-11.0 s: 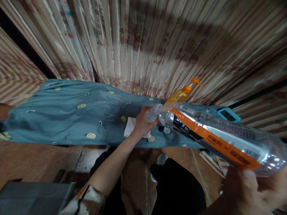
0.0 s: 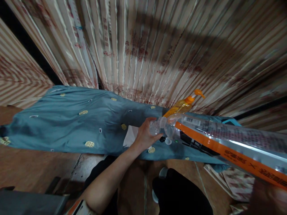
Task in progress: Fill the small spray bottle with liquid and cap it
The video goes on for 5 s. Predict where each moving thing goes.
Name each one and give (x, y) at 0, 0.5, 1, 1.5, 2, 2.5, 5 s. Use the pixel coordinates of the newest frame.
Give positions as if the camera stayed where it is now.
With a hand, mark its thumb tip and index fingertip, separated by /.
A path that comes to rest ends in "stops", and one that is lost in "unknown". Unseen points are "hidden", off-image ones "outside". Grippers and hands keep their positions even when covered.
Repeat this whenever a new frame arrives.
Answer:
large clear bottle with orange label: hidden hidden (201, 160) (166, 156) (157, 164) (167, 172) (123, 107)

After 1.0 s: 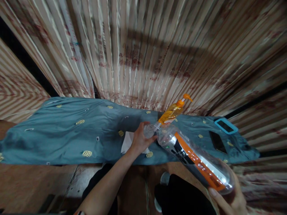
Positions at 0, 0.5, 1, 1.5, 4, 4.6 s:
large clear bottle with orange label: (196, 160) (164, 159) (155, 168) (165, 174) (119, 114) (121, 115)
right hand: (206, 182)/(220, 163) (168, 189)/(169, 169) (162, 212)/(147, 183) outside/(158, 184) unknown

